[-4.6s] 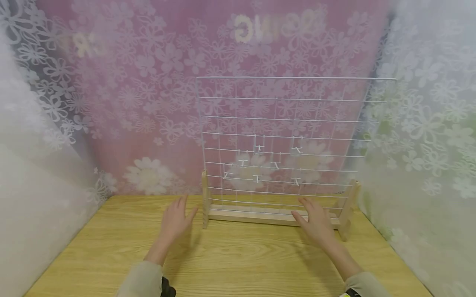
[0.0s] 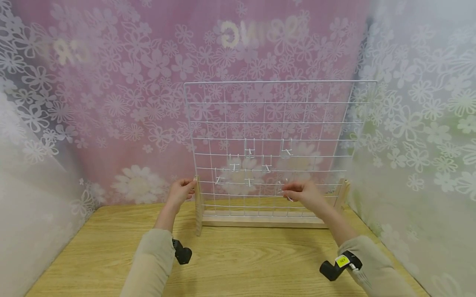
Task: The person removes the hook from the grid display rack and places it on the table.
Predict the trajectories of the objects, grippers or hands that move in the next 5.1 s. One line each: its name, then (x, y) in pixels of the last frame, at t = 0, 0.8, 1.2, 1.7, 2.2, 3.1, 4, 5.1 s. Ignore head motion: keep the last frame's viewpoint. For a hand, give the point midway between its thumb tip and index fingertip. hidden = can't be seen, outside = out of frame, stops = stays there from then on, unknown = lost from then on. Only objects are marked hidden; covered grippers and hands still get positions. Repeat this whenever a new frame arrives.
white metal hook: (283, 190) (260, 208) (249, 220) (238, 233) (233, 244) (228, 251) stops
right hand: (287, 190) (268, 210) (258, 222) (247, 234) (242, 243) (237, 250) (237, 250) (257, 235)

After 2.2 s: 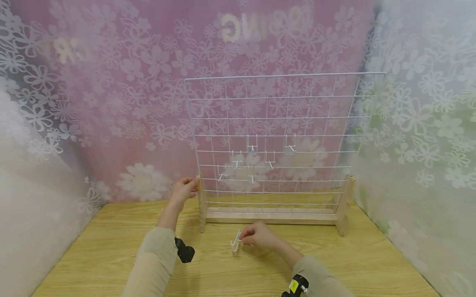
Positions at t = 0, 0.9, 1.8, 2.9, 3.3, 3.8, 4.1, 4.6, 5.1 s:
white metal hook: (237, 241) (232, 248) stops
right hand: (245, 240) (240, 247) (241, 248) (260, 232) (269, 222) (280, 204) (285, 194) (291, 174) (297, 158)

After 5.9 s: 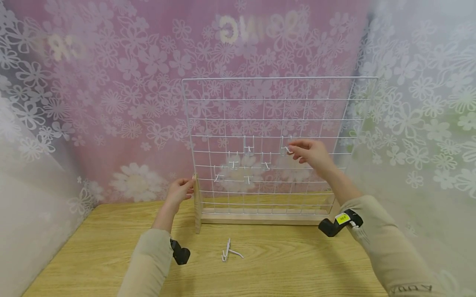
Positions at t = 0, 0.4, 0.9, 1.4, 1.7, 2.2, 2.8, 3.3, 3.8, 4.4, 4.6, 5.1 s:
white metal hook: (286, 148) (285, 147) (284, 146) (288, 147) (288, 153) (288, 170) (280, 191) (272, 208) (261, 229) (254, 248) stops
right hand: (293, 146) (289, 146) (289, 146) (291, 148) (292, 155) (293, 171) (289, 193) (280, 211) (270, 231) (263, 248) stops

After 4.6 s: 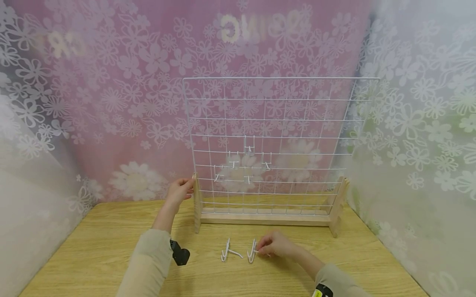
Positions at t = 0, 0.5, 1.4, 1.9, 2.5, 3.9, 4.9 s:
right hand: (262, 251) (261, 252) (260, 251) (265, 244) (272, 222) (282, 178) (271, 162)

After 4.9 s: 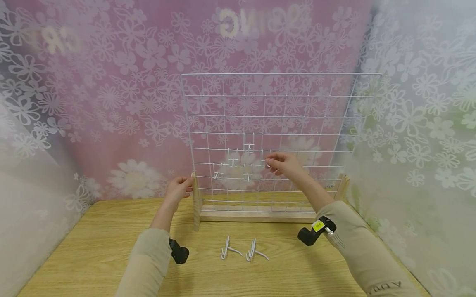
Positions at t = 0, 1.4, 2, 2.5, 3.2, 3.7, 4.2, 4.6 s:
white metal hook: (266, 161) (272, 161) (274, 179) (274, 202) (273, 225) (274, 237) (276, 248) (279, 251)
right hand: (270, 159) (276, 162) (280, 185) (281, 206) (283, 230) (284, 241) (285, 250) (286, 252)

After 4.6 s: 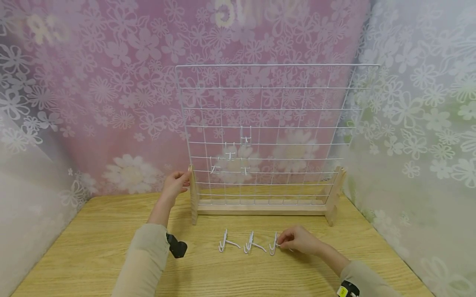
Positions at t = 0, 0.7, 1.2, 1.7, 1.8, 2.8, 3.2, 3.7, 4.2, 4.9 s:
right hand: (283, 245) (282, 244) (284, 239) (285, 219) (284, 216) (268, 184) (258, 174) (252, 167) (246, 168) (251, 166)

